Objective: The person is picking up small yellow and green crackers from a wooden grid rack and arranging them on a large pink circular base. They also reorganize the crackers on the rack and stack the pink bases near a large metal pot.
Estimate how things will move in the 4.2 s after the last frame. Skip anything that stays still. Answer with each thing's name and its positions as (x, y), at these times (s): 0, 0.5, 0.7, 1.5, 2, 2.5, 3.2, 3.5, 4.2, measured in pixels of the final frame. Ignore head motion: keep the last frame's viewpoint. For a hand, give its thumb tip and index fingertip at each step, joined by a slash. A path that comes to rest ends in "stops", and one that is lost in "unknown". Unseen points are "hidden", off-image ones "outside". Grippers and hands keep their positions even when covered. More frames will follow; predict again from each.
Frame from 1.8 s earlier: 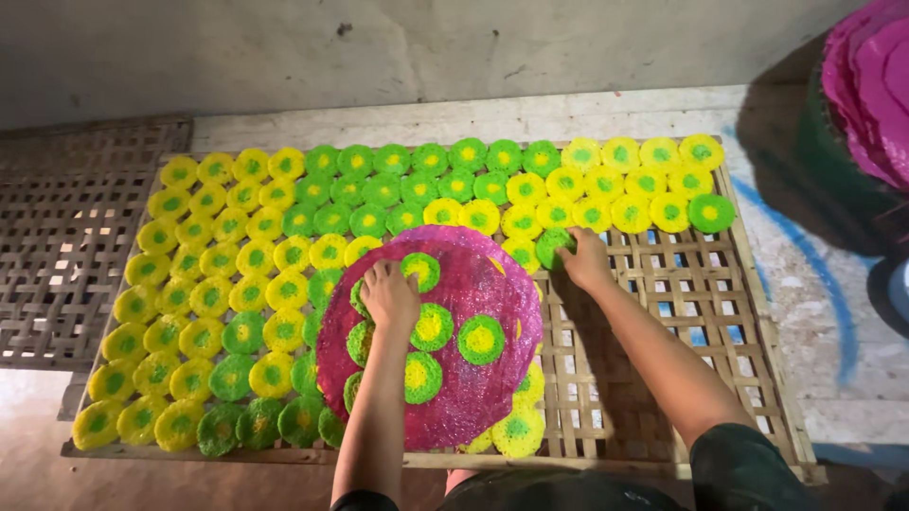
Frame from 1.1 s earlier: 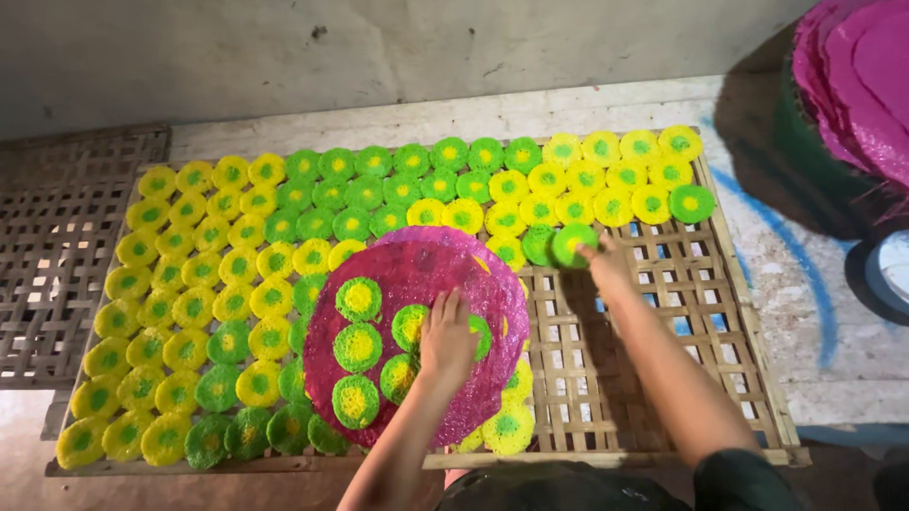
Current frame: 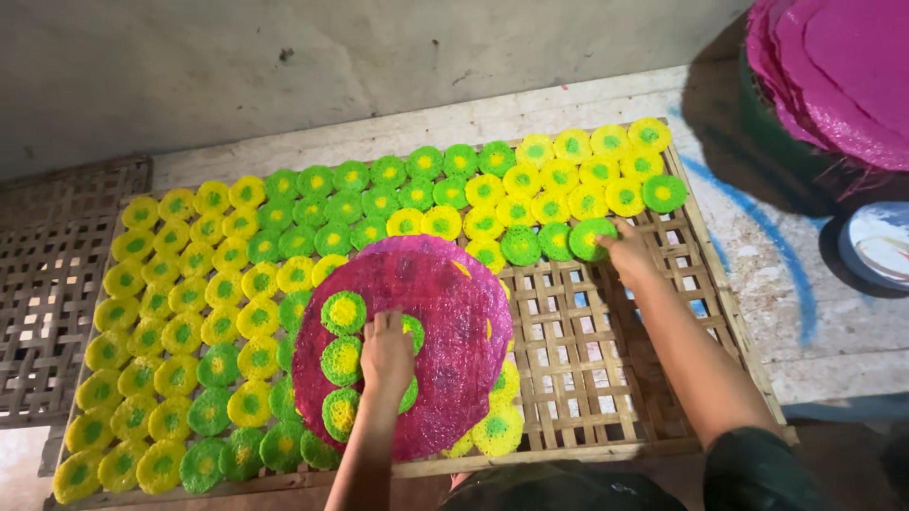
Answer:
green cracker with yellow center: (408, 335) (458, 345) (518, 333) (637, 227) stops
green cracker with yellow center: (344, 312) (344, 312) (344, 312) (432, 286) (675, 222) stops
green cracker with yellow center: (344, 361) (344, 361) (344, 361) (344, 361) (344, 361) (347, 356) (520, 288) (522, 280) (526, 280)
green cracker with yellow center: (342, 414) (342, 414) (342, 414) (342, 414) (342, 414) (342, 414) (342, 414) (336, 403) (544, 301)
green cracker with yellow center: (405, 393) (405, 393) (405, 393) (405, 393) (405, 393) (405, 393) (405, 393) (405, 393) (375, 391)
left hand: (407, 333)/(394, 306) (466, 348)/(459, 339) (468, 334)/(460, 326) (441, 284)/(429, 278) (371, 334)/(334, 316) (340, 358)/(323, 351) (403, 375)/(385, 342) (398, 380)/(381, 367) (387, 366)/(355, 346)
right hand: (598, 238)/(606, 221) (520, 301)/(509, 312) (536, 310)/(525, 311) (556, 266)/(544, 268) (679, 227)/(680, 217) (631, 244)/(654, 219) (520, 292)/(523, 274) (528, 279)/(532, 257) (553, 292)/(548, 282)

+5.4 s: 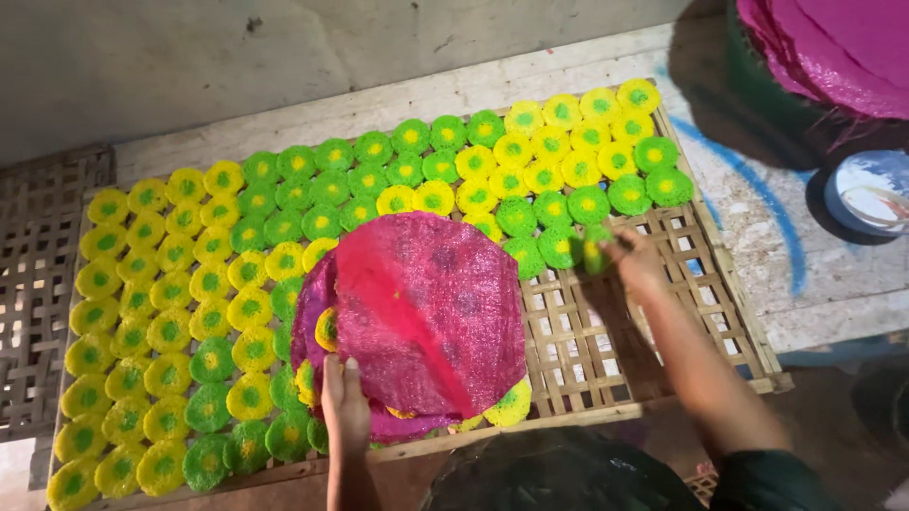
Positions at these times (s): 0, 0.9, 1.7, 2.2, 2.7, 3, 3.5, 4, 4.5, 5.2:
yellow cracker with green center: hidden (470, 253) (470, 253) (465, 252) (641, 239) (639, 234) stops
yellow cracker with green center: hidden (407, 247) (407, 247) (407, 247) (407, 247) (407, 247) (403, 254) (516, 243) (678, 223) (674, 219)
yellow cracker with green center: hidden (421, 296) (421, 296) (421, 296) (421, 296) (421, 296) (421, 296) (421, 296) (421, 296) (432, 323)
round dark pink sheet: (423, 312) (672, 165) outside stops
left hand: (352, 360)/(342, 352) (563, 301)/(543, 262) (439, 287)/(425, 265) (465, 259)/(452, 249) (426, 252)/(397, 232) (400, 252)/(381, 233) (397, 246)/(387, 244) (525, 248)/(514, 238) (450, 308)/(437, 275) (434, 329)/(430, 316)
right hand: (597, 249)/(599, 236) (714, 113)/(717, 99) unknown

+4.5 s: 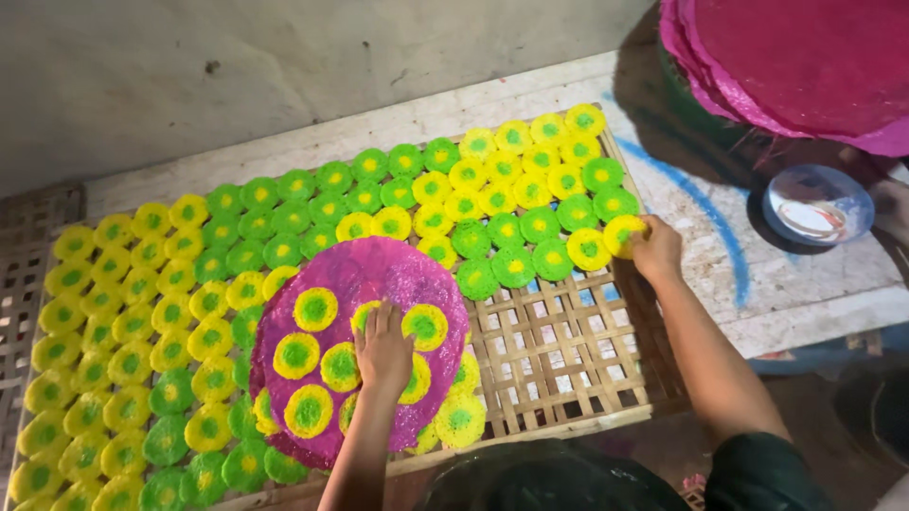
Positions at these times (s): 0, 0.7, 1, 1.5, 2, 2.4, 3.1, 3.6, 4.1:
yellow cracker with green center: (368, 319) (389, 350) (466, 340) (484, 315) stops
yellow cracker with green center: (423, 326) (423, 326) (423, 326) (434, 327) (508, 346) (490, 356) stops
yellow cracker with green center: (413, 378) (413, 378) (413, 378) (413, 378) (416, 377) (418, 377) (509, 406) stops
yellow cracker with green center: (341, 366) (341, 366) (341, 366) (341, 366) (341, 366) (341, 366) (341, 366) (358, 365) (520, 327)
left hand: (413, 334)/(397, 303) (393, 357)/(389, 344) (441, 360)/(422, 339) (424, 327)/(415, 314) (436, 367)/(423, 339) (406, 371)/(400, 358) (375, 373)/(347, 341) (352, 364)/(347, 354) (367, 342)/(339, 323)
right hand: (630, 233)/(633, 219) (464, 362)/(454, 363) (478, 339)/(475, 331) (496, 314)/(502, 287) (513, 348)/(509, 345) (500, 360)/(506, 333) (510, 406)/(503, 375) (506, 390)/(515, 355) (528, 326)/(529, 314)

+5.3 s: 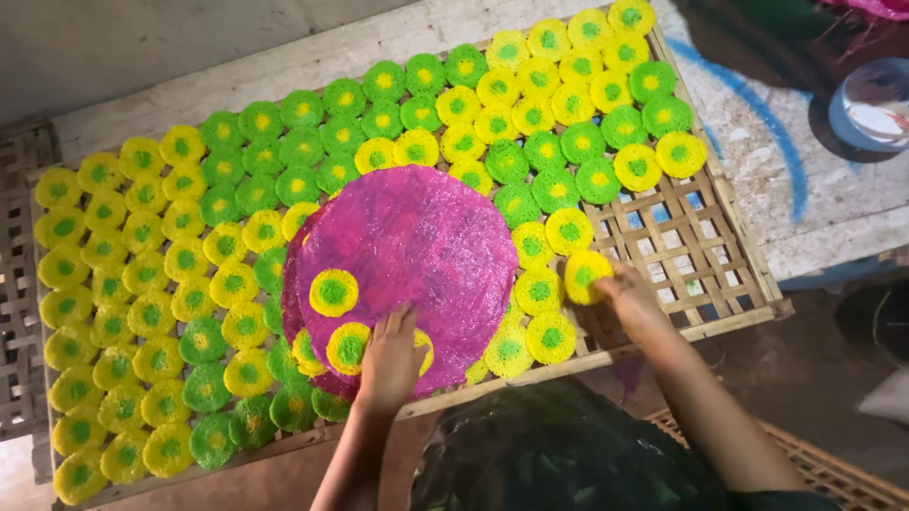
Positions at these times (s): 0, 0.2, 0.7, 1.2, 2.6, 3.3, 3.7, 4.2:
yellow cracker with green center: (418, 352) (418, 352) (439, 343) (588, 327) stops
yellow cracker with green center: (334, 292) (334, 292) (334, 292) (334, 292) (624, 215) (618, 225) stops
yellow cracker with green center: (349, 348) (349, 348) (349, 348) (349, 348) (349, 348) (492, 306) (621, 267) (626, 259)
left hand: (431, 342)/(421, 302) (409, 350)/(403, 324) (449, 353)/(442, 337) (414, 283)/(402, 269) (326, 269)/(309, 263) (496, 310)/(485, 290) (516, 306)/(503, 269) (490, 292)/(490, 281)
right hand: (589, 283)/(583, 265) (586, 285)/(589, 260) (562, 302)/(560, 287) (588, 332)/(589, 310) (624, 219)/(625, 205) (555, 279)/(557, 255) (615, 268)/(612, 256) (624, 258)/(639, 232)

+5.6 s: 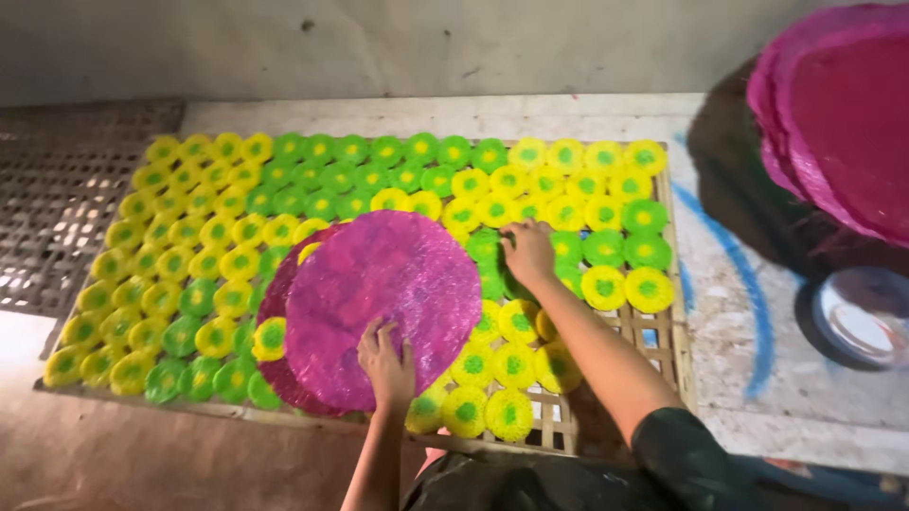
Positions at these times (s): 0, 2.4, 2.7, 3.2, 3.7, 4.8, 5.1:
yellow cracker with green center: hidden (415, 260) (526, 295) (556, 410) (554, 398) stops
yellow cracker with green center: hidden (349, 294) (349, 294) (387, 304) (461, 365) (603, 308) (603, 308)
yellow cracker with green center: hidden (342, 240) (342, 240) (342, 240) (342, 240) (426, 289) (603, 319)
left hand: (405, 341)/(393, 323) (421, 265)/(407, 257) (446, 309)/(442, 275) (397, 313)/(394, 293) (468, 385)/(470, 352) (438, 298)/(436, 275) (403, 254)/(398, 240)
right hand: (500, 241)/(502, 231) (512, 297)/(510, 290) (535, 305)/(537, 296) (565, 412)/(581, 402) (516, 375)/(508, 372) (512, 324)/(503, 322) (621, 321)/(626, 308)

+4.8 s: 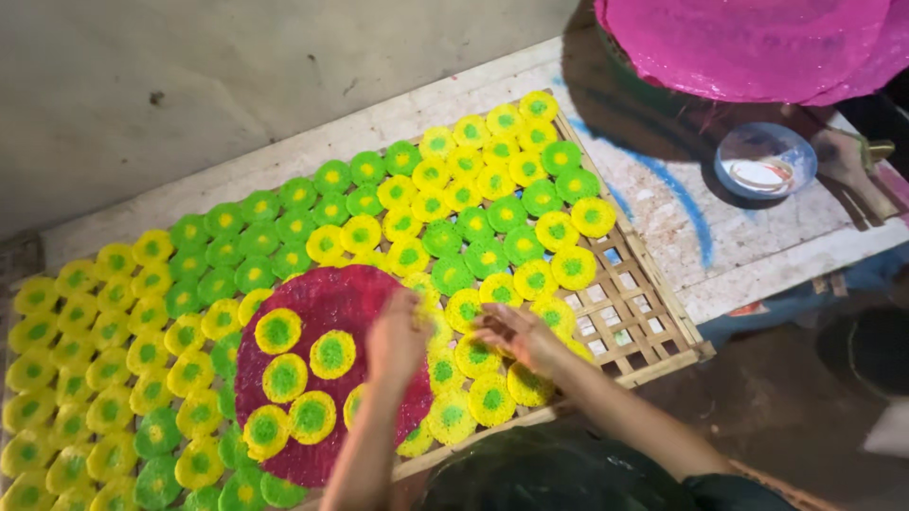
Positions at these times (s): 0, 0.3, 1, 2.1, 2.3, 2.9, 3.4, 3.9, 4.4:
yellow cracker with green center: (422, 315) (576, 274) (612, 246) stops
yellow cracker with green center: (277, 331) (277, 331) (321, 303) (588, 301) stops
yellow cracker with green center: (332, 353) (332, 353) (332, 353) (375, 339) (500, 355) (608, 344) stops
yellow cracker with green center: (358, 407) (358, 407) (358, 407) (358, 407) (358, 407) (358, 407) (372, 396) (529, 341) (615, 280)
left hand: (428, 322)/(415, 302) (374, 296)/(362, 285) (331, 300)/(310, 303) (387, 356)/(377, 345) (496, 383)/(483, 367) (351, 395)/(341, 368) (370, 402)/(353, 393) (426, 379)/(412, 355) (331, 408)/(324, 387)
right hand: (503, 314)/(492, 317) (587, 269)/(584, 257) (564, 283)/(572, 257) (537, 329)/(539, 313) (516, 344)/(510, 350) (619, 348)/(623, 326) (538, 364)/(539, 343) (541, 342)/(537, 344) (620, 290)/(633, 258)

